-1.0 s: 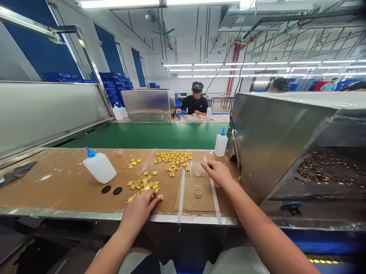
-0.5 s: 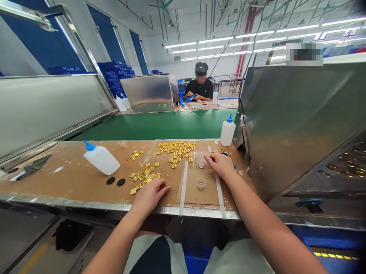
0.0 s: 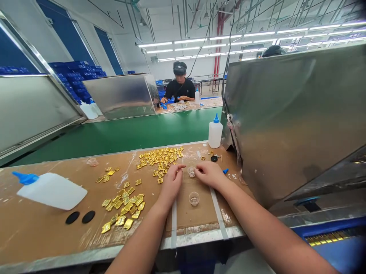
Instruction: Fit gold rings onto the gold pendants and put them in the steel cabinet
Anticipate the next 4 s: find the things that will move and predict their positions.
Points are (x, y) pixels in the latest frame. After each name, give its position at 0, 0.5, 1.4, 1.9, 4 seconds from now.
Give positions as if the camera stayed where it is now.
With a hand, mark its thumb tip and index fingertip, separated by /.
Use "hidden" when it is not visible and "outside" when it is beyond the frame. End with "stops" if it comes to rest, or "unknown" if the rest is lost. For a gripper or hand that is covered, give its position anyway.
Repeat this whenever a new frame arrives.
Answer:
right hand: (196, 169)/(201, 175) (195, 170)/(202, 175) (198, 165)/(205, 168) stops

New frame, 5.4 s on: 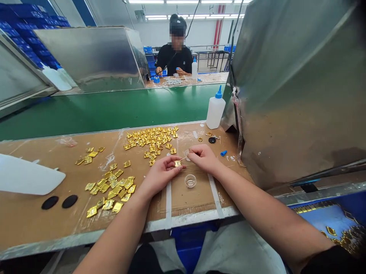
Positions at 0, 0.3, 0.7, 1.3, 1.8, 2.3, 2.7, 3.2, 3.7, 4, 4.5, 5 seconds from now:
thin glue applicator stick: (184, 158) (183, 159) (183, 160) (191, 151) (192, 151) (184, 159) (183, 160) (183, 160) (183, 160) (191, 152) (188, 153) (183, 159)
right hand: (189, 155)/(199, 158) (188, 157)/(197, 161) (187, 159)/(196, 162) (194, 150)/(202, 154) (195, 149)/(204, 152) (188, 156)/(198, 159) (187, 159)/(196, 163) (188, 160)/(195, 164) (187, 159)/(196, 163) (194, 151)/(202, 155) (190, 153)/(198, 157) (188, 158)/(197, 162)

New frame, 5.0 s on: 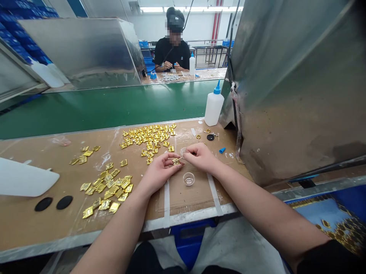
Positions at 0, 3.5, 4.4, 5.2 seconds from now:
square gold pendant: (176, 161) hidden (212, 242) (215, 238)
small gold ring: hidden (302, 233) (246, 195) (247, 193)
right hand: (186, 156)/(195, 160) (320, 238)/(297, 236) (266, 204)/(245, 193) (272, 205)/(251, 195)

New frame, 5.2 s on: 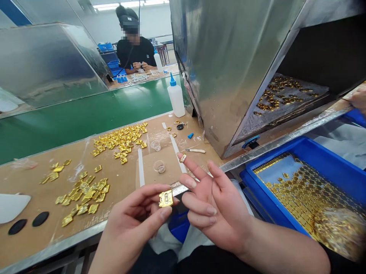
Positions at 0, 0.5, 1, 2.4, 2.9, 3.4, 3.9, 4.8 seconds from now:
square gold pendant: (166, 199) (164, 199) (166, 197) hidden hidden (172, 190) (173, 193) (174, 196)
small gold ring: (183, 158) (192, 171) (192, 177) hidden hidden (209, 177) (192, 172) (199, 172)
right hand: (204, 162)/(184, 158) (197, 169)/(190, 172) (191, 180)/(193, 187) unknown

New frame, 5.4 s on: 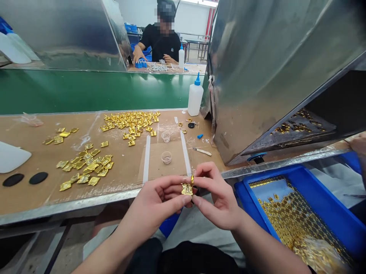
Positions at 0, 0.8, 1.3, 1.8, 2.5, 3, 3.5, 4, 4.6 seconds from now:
square gold pendant: (187, 190) (186, 194) (186, 194) (184, 196) (182, 196) (186, 197) (199, 200) (205, 226) (191, 196)
small gold ring: (192, 181) (186, 187) (187, 188) (185, 190) (183, 189) (186, 190) (197, 192) (204, 213) (191, 188)
left hand: (193, 198)/(192, 181) (191, 197)/(193, 183) (190, 198)/(193, 190) (189, 199)/(192, 192) (187, 197)/(190, 194) (190, 203)/(188, 197) (197, 208)/(197, 191) (199, 232)/(207, 214) (188, 191)/(196, 195)
right hand: (196, 199)/(187, 183) (190, 195)/(181, 189) (189, 197)/(183, 190) (189, 197)/(183, 194) (189, 197)/(185, 194) (192, 198)/(188, 195) (198, 205)/(194, 199) (207, 220)/(203, 216) (195, 202)/(190, 190)

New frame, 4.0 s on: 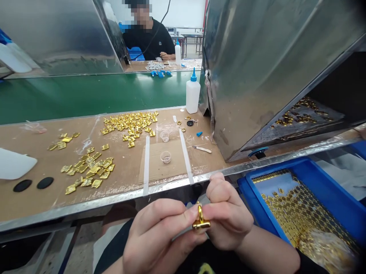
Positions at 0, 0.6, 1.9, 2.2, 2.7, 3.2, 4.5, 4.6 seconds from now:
square gold pendant: (201, 225) (189, 195) (183, 208) (182, 209) (148, 147) (123, 126) hidden hidden
small gold ring: (200, 212) (189, 187) (185, 217) (185, 217) (149, 150) hidden hidden hidden
left hand: (197, 231)/(202, 214) (186, 190)/(195, 194) (179, 211)/(187, 208) (177, 210)/(187, 208) (148, 151)/(148, 148) (127, 128)/(129, 128) (145, 130)/(150, 131) (149, 129)/(156, 128)
right hand: (203, 219)/(199, 216) (193, 201)/(187, 190) (189, 214)/(184, 205) (188, 217)/(184, 207) (178, 134)/(172, 133) (172, 124)/(173, 125) (169, 133)/(175, 138) (169, 133)/(175, 138)

